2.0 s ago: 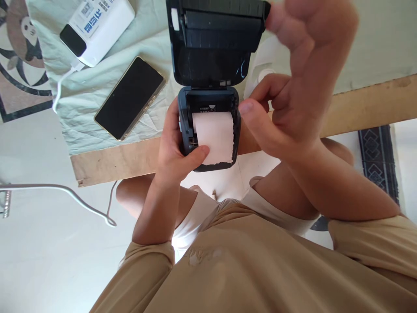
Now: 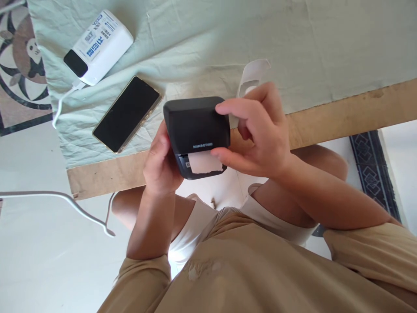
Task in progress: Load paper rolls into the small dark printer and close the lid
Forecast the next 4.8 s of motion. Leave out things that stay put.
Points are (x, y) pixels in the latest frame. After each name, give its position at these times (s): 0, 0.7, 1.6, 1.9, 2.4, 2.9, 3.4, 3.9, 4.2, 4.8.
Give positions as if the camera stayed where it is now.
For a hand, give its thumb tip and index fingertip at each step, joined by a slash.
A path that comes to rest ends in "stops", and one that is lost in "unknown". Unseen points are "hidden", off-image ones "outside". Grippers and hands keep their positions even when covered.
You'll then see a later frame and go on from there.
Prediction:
small dark printer: (197, 136) (196, 124) (203, 128) (203, 129) (202, 128) (200, 129) (200, 131) (200, 130) (200, 129) (203, 127)
paper roll with wide black core: (205, 162) (202, 141) (314, 70) (295, 76) stops
paper roll with narrow core: (250, 89) (250, 89) (250, 89) (250, 89) (250, 89) (254, 80) (244, 94) (248, 89) (251, 90) (226, 115)
left hand: (154, 131)/(185, 121) (167, 139)/(188, 121) (162, 140)/(192, 117) (164, 139)/(196, 117) (164, 140)/(193, 118) (176, 142)/(191, 120) (176, 141)/(191, 119) (175, 138)/(191, 124) (175, 138)/(192, 123) (176, 131)/(192, 121)
right hand: (209, 145)/(206, 109) (212, 130)/(207, 131) (285, 83)/(279, 71) (278, 92)/(287, 64) (237, 115)/(233, 83) (248, 92)/(269, 39) (254, 70)/(248, 71) (245, 81)/(250, 67) (244, 85)/(245, 70) (232, 134)/(240, 109)

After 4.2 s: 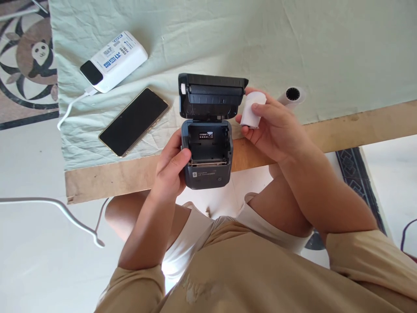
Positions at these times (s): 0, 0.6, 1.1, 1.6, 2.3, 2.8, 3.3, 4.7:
small dark printer: (207, 139) (209, 137) (206, 131) (208, 132) (206, 145) (207, 146) (204, 143) (202, 129)
paper roll with narrow core: (253, 110) (239, 130) (209, 145) (211, 156) (213, 173) (211, 176) (209, 171) (258, 112)
left hand: (185, 146)/(200, 133) (187, 140)/(199, 131) (186, 143)/(199, 127) (208, 164)/(193, 120) (201, 167)/(191, 125) (193, 154)/(197, 132) (168, 129)/(197, 135) (175, 132)/(195, 130)
right hand: (246, 104)/(247, 91) (236, 144)/(245, 125) (219, 144)/(213, 153) (214, 157)/(214, 144) (215, 160)/(220, 128) (212, 162)/(213, 118) (213, 157)/(211, 111) (250, 129)/(243, 96)

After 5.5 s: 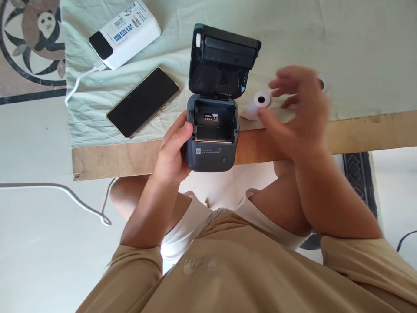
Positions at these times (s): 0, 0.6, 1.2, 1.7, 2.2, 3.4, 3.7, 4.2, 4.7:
small dark printer: (214, 116) (214, 115) (217, 117) (212, 122) (210, 115) (215, 137) (215, 136) (215, 135) (212, 134)
paper roll with wide black core: (321, 85) (321, 85) (339, 77) (221, 111) (212, 134) (214, 171) (214, 167) (215, 162) (210, 160)
left hand: (185, 116)/(205, 117) (181, 120)/(208, 113) (189, 118)/(208, 114) (190, 120)/(205, 118) (189, 121)/(204, 119) (203, 147)/(200, 113) (200, 139)/(206, 119) (177, 118)/(203, 118) (180, 112)/(193, 127)
right hand: (259, 111)/(270, 75) (289, 111)/(319, 65) (314, 104)/(336, 70) (228, 122)/(221, 112) (229, 135)/(226, 144) (217, 158)/(219, 107) (220, 151)/(219, 104) (219, 144)/(218, 102) (216, 148)/(228, 103)

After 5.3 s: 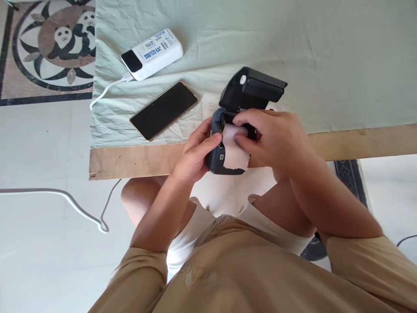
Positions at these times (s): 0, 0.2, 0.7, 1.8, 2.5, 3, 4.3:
paper roll with wide black core: (235, 142) (250, 142) hidden (313, 106) stops
paper roll with narrow core: (272, 112) (272, 112) (272, 112) (273, 122) (277, 120) (285, 114) (235, 142)
left hand: (224, 128)/(228, 122) (222, 128)/(227, 121) (221, 123)/(227, 120) (216, 125)/(225, 123) (217, 123)/(227, 123) (219, 125)/(225, 121) (230, 147)/(216, 115)
right hand: (238, 135)/(233, 128) (247, 145)/(238, 126) unknown

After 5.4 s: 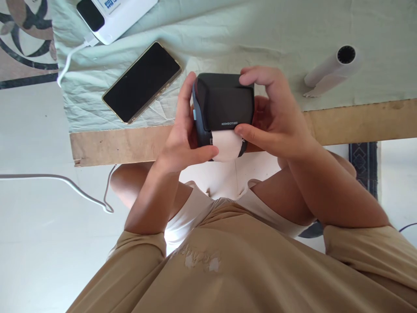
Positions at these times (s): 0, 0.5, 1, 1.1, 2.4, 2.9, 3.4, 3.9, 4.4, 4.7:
small dark printer: (223, 113) (218, 115) (218, 115) (219, 115) (222, 94) (219, 101) (220, 98) (222, 100) stops
paper roll with wide black core: (331, 70) (331, 70) (331, 70) (331, 70) (331, 70) (331, 70) (331, 70) (326, 69) (333, 64) (253, 97)
paper roll with narrow core: (226, 144) (218, 149) (219, 149) (219, 148) (222, 118) (295, 67) (268, 79) stops
left hand: (212, 154)/(193, 74) (204, 122)/(206, 93) (208, 121)/(207, 93) (205, 116)/(208, 94) (196, 100)/(214, 94) (191, 101)/(197, 81) (189, 99)/(202, 82) (191, 105)/(203, 83) (191, 102)/(204, 85) (194, 108)/(200, 85)
right hand: (232, 132)/(231, 86) (232, 132)/(225, 78) (228, 132)/(225, 79) (229, 131)/(225, 78) (227, 112)/(222, 107) (278, 69)/(279, 63) (255, 103)/(262, 69) (306, 79)/(317, 49) (329, 66)/(339, 24) (236, 118)/(238, 76)

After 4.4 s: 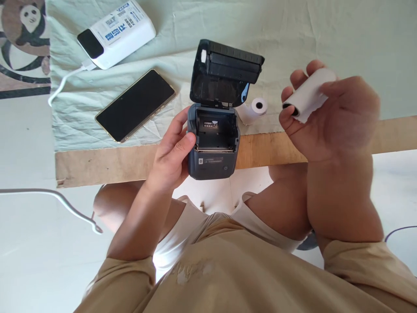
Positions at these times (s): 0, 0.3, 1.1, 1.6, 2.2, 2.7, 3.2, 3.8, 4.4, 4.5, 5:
small dark printer: (215, 126) (215, 126) (212, 123) (215, 132) (214, 139) (210, 138) (211, 138) (214, 130) (224, 126) (224, 126) (216, 128)
paper roll with wide black core: (309, 95) (243, 124) (210, 145) (219, 148) (216, 170) (214, 165) (214, 168) (216, 139) (224, 150) (224, 150) (345, 74)
left hand: (187, 128)/(198, 110) (190, 134)/(195, 110) (196, 161)/(194, 111) (211, 155)/(199, 111) (195, 166)/(185, 105) (193, 148)/(193, 107) (169, 125)/(184, 103) (187, 138)/(196, 110) (191, 150)/(201, 111) (191, 153)/(201, 114) (184, 138)/(192, 110)
right hand: (305, 98)/(310, 66) (228, 143)/(229, 108) (211, 161)/(212, 169) (239, 126)/(235, 111) (220, 162)/(216, 116) (218, 149)/(212, 113) unknown

